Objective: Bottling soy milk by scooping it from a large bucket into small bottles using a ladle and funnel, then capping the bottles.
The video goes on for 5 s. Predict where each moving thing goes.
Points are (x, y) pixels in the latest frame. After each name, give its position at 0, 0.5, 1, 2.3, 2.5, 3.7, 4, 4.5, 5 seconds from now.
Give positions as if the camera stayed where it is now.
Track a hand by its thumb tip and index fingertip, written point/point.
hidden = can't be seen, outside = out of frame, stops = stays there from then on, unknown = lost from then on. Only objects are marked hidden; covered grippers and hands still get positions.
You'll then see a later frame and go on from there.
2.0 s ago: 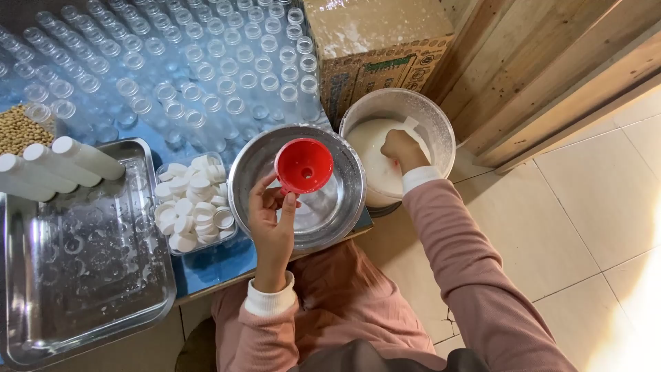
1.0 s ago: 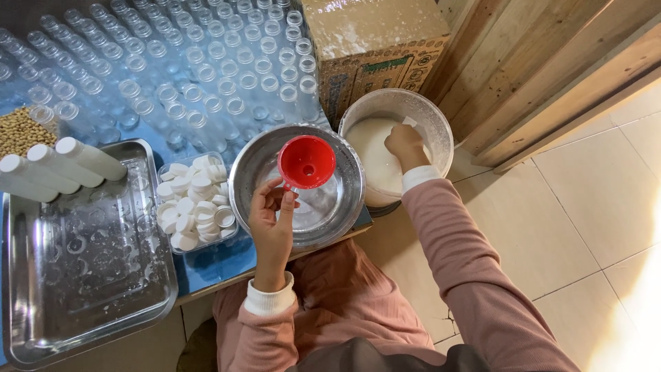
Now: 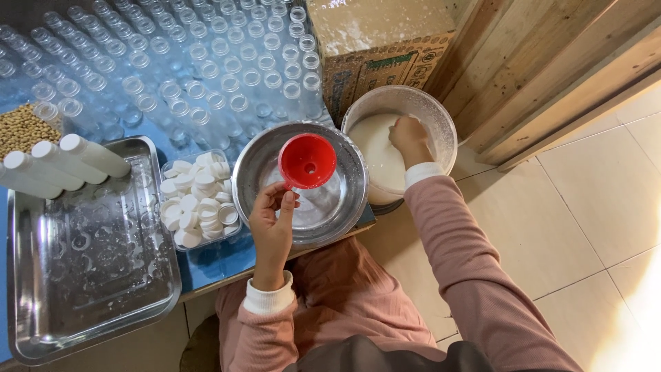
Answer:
red plastic ladle: (379, 125) (378, 128) hidden hidden (389, 117) (369, 135) (390, 120) (383, 133) (376, 147)
right hand: (394, 126)/(397, 133) (376, 122)/(375, 128) (390, 146)/(394, 146) (401, 129)/(402, 130) (384, 116)/(390, 125) (369, 125)/(370, 130) (384, 120)/(384, 123) (383, 118)/(389, 128) (371, 138)/(375, 147)

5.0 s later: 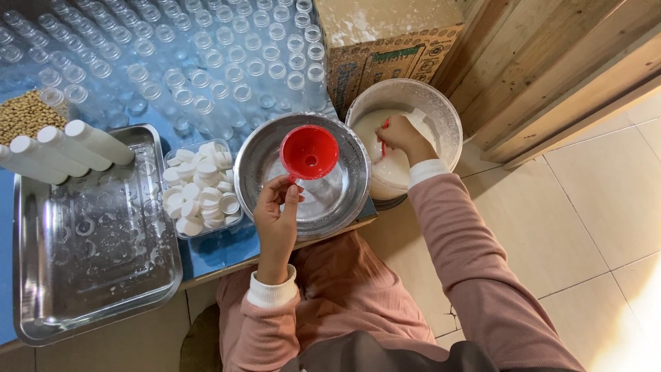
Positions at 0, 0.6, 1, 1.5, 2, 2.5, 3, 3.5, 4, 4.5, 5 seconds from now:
red plastic ladle: (383, 143) (393, 162) (379, 132) (397, 155) (396, 109) (388, 157) (390, 153) (392, 150) (388, 127) (395, 148) (400, 127)
right hand: (378, 133)/(382, 142) (385, 148)/(387, 156) (380, 121)/(380, 130) (393, 137)/(392, 145) (390, 106)/(392, 119) (385, 144)/(385, 151) (394, 120)/(397, 131) (385, 143)/(387, 149) (383, 123)/(386, 135) (387, 144)/(390, 147) (413, 112)/(409, 120)

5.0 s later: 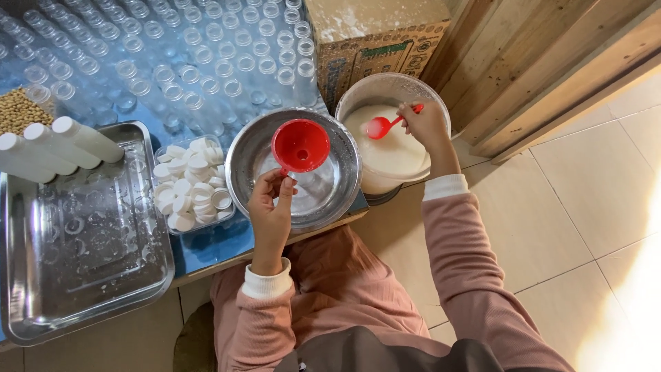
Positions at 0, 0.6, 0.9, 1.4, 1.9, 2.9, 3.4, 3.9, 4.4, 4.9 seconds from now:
red plastic ladle: (391, 122) (384, 112) (346, 138) (344, 148) (391, 136) (392, 136) (386, 120) (332, 160) (356, 139) (370, 139)
right hand: (404, 107)/(400, 114) (431, 91)/(415, 107) (400, 130)/(382, 139) (391, 175)/(376, 171) (398, 125)/(398, 137) (412, 124)/(404, 135) (441, 96)/(422, 119) (378, 164)/(364, 164) (407, 168)/(390, 160) (376, 135)/(373, 138)

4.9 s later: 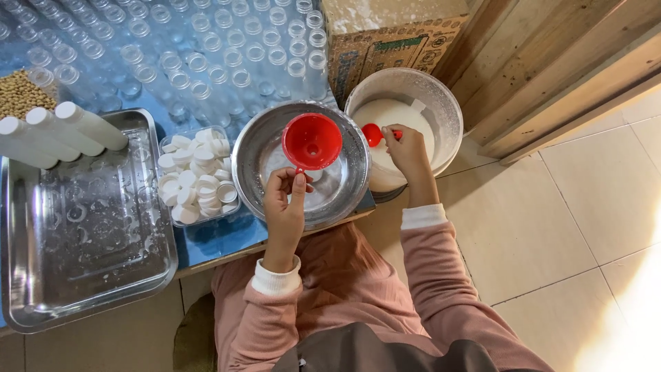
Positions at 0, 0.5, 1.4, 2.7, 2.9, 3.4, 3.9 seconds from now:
red plastic ladle: (379, 134) (391, 144) (377, 117) (391, 147) (391, 147) (402, 129) (389, 113)
right hand: (386, 131)/(382, 134) (390, 144)/(387, 150) (422, 119)/(409, 123) (389, 149)/(389, 155) (389, 150)/(391, 162) (420, 120)/(410, 128) (449, 95)/(423, 114)

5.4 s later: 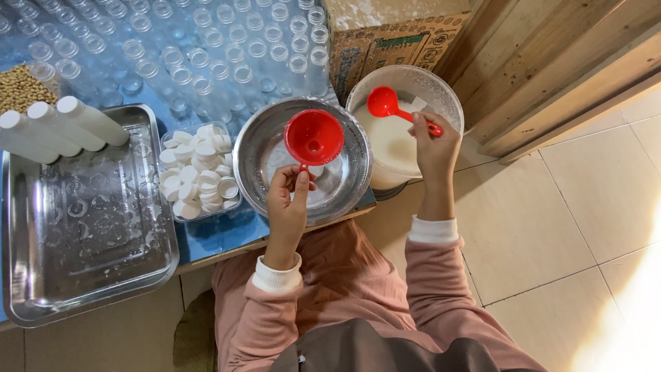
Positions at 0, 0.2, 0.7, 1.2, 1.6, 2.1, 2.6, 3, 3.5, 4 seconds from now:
red plastic ladle: (399, 112) (391, 132) (401, 139) (404, 127) (402, 111) (349, 151) (350, 146) (349, 153) (396, 131) (401, 142)
right hand: (415, 115)/(414, 115) (399, 128)/(397, 130) (398, 141)/(398, 147) (423, 124)/(415, 127) (446, 106)/(430, 113) (392, 158)/(380, 159) (385, 177)/(377, 173) (378, 179)/(372, 177) (405, 131)/(404, 133) (397, 143)/(397, 151)

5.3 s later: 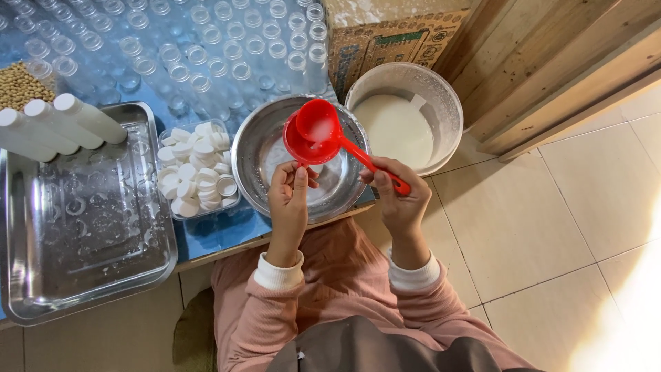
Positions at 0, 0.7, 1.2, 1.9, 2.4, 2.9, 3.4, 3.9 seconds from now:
red plastic ladle: (346, 144) (399, 112) (400, 137) (391, 126) (403, 134) (406, 120) (396, 100) (345, 141)
right hand: (377, 169)/(370, 161) (423, 130)/(415, 126) (400, 131)/(400, 135) (401, 122)/(398, 125) (398, 133)/(398, 135) (424, 113)/(418, 118) (437, 95)/(422, 102) (373, 163)/(370, 153)

